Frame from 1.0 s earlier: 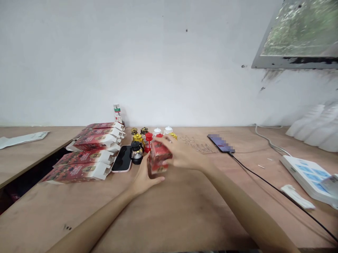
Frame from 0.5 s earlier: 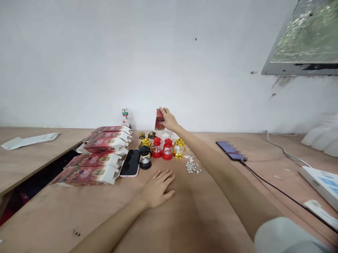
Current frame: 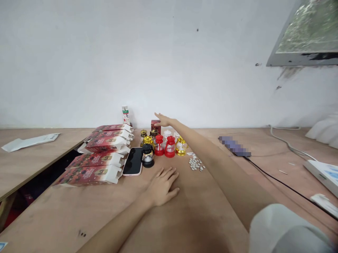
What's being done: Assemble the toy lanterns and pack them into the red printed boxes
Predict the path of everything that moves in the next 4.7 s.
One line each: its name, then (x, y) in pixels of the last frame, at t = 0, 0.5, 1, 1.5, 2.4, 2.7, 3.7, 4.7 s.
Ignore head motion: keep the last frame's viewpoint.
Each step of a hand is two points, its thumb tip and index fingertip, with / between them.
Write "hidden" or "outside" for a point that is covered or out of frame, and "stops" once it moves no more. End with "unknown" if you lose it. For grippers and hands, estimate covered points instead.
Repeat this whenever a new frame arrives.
black toy lantern: (148, 156) (148, 156) (147, 154) (151, 156) (164, 166) (165, 165) (173, 171) (175, 174)
silver button battery: hidden hidden hidden hidden hidden hidden (190, 173) (184, 179)
left hand: (178, 191)/(179, 175) (177, 189)/(179, 174) (150, 155)/(140, 142) (156, 159)/(148, 152) (166, 163)/(160, 157) (162, 160)/(159, 155) (180, 180)/(172, 158) (184, 181)/(174, 160)
right hand: (154, 126)/(153, 113) (197, 152)/(198, 140) (197, 168)/(190, 166) (195, 168)/(189, 169) (192, 170)/(186, 171) (192, 170)/(186, 172) (193, 176)/(193, 176) (188, 179)/(184, 181)

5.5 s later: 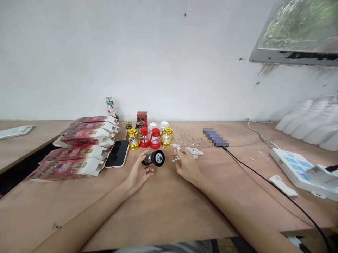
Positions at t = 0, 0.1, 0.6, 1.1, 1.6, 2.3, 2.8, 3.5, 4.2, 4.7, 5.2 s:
silver button battery: hidden (173, 161) (171, 161) (162, 167) hidden hidden hidden hidden hidden hidden hidden
silver button battery: hidden hidden hidden hidden hidden (171, 160) (163, 165) (158, 162) (157, 161) hidden hidden
left hand: (147, 155)/(149, 151) (146, 154)/(149, 152) (152, 158)/(151, 155) (154, 159)/(154, 156) (150, 157)/(153, 155) (152, 159)/(152, 155) (155, 160)/(154, 156) (151, 158)/(152, 154) stops
right hand: (177, 160)/(172, 159) (176, 162)/(172, 160) (174, 161)/(173, 162) (167, 168)/(161, 169) (183, 155)/(179, 156) (175, 160)/(174, 161) (167, 165)/(164, 166) (163, 173)/(159, 161) (166, 173)/(159, 162) unknown

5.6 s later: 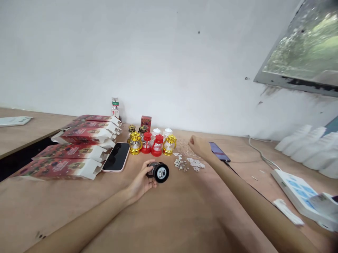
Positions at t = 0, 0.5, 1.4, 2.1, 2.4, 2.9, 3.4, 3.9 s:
black toy lantern: (158, 171) (158, 171) (159, 169) (156, 165) (156, 168) (157, 169) (158, 171) (158, 172)
white battery cover: hidden hidden hidden (169, 169) (167, 173) (165, 176) stops
left hand: (155, 167)/(154, 162) (155, 165)/(155, 161) (164, 178)/(159, 158) (164, 176)/(154, 157) (165, 180)/(154, 157) (166, 184)/(156, 157) stops
right hand: (190, 143)/(190, 143) (189, 143)/(189, 140) (193, 163)/(189, 163) (170, 172)/(172, 172) (168, 176)/(171, 179) (166, 182)/(168, 185) (170, 180)/(164, 182) (170, 176)/(165, 179)

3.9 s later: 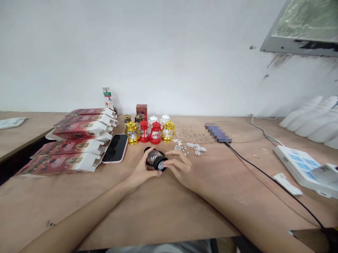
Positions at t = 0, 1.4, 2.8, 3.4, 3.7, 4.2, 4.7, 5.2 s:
black toy lantern: (156, 160) (156, 159) (152, 156) (149, 154) (149, 155) (150, 156) stops
white battery cover: (162, 165) (162, 168) (157, 162) (151, 158) (151, 159) (152, 158) (156, 160) (160, 164)
left hand: (164, 173)/(157, 147) (164, 173)/(157, 147) (160, 164)/(152, 143) (154, 159)/(153, 147) (151, 167)/(153, 149) (159, 170)/(154, 147) (158, 166)/(156, 148) (157, 169)/(159, 152)
right hand: (168, 163)/(163, 166) (163, 165)/(165, 163) (178, 151)/(174, 146) (182, 138)/(179, 140) (178, 139)/(177, 140) (176, 138)/(174, 140) (167, 164)/(162, 159) (164, 171)/(158, 173)

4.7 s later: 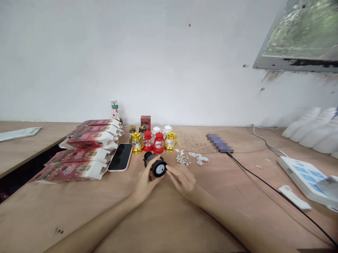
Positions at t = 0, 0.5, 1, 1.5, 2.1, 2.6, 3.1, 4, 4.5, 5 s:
left hand: (162, 175)/(160, 157) (161, 178)/(163, 161) (162, 182)/(163, 161) (161, 183)/(165, 165) (164, 181)/(163, 163) (163, 182)/(164, 164) (163, 183)/(164, 164) (165, 175)/(163, 162) (163, 173)/(162, 162) (162, 174)/(161, 163)
right hand: (171, 173)/(166, 167) (168, 180)/(163, 181) (167, 182)/(161, 181) (168, 180)/(162, 182) (167, 176)/(163, 179) (166, 176)/(163, 178) (167, 176)/(164, 178) (182, 167)/(177, 166) (183, 160)/(182, 157) (189, 136)/(194, 133)

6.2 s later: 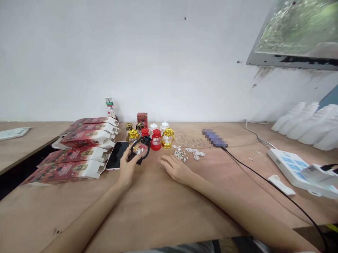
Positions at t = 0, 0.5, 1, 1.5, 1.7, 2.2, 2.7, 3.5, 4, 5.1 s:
black toy lantern: (139, 149) (140, 156) (142, 159) (154, 167) (155, 167) (154, 166) (154, 166) (154, 164) (158, 160) (160, 164)
thin wire lantern handle: hidden (162, 176) (164, 172) (169, 165) (169, 166) (170, 166) (171, 164) (174, 163) (175, 154) hidden
left hand: (140, 154)/(136, 145) (136, 151)/(134, 152) (138, 152)/(135, 155) (149, 158)/(147, 162) (150, 158)/(148, 163) (147, 158)/(147, 162) (149, 158)/(147, 161) (146, 157)/(148, 158) (158, 165)/(152, 161) (111, 176)/(114, 152)
right hand: (166, 165)/(157, 161) (169, 182)/(160, 186) (166, 193)/(159, 169) (165, 175)/(167, 155) (164, 177)/(168, 158) (165, 176)/(168, 158) (165, 172)/(166, 157) (166, 173)/(164, 157) (176, 153)/(175, 149) (160, 167)/(161, 145)

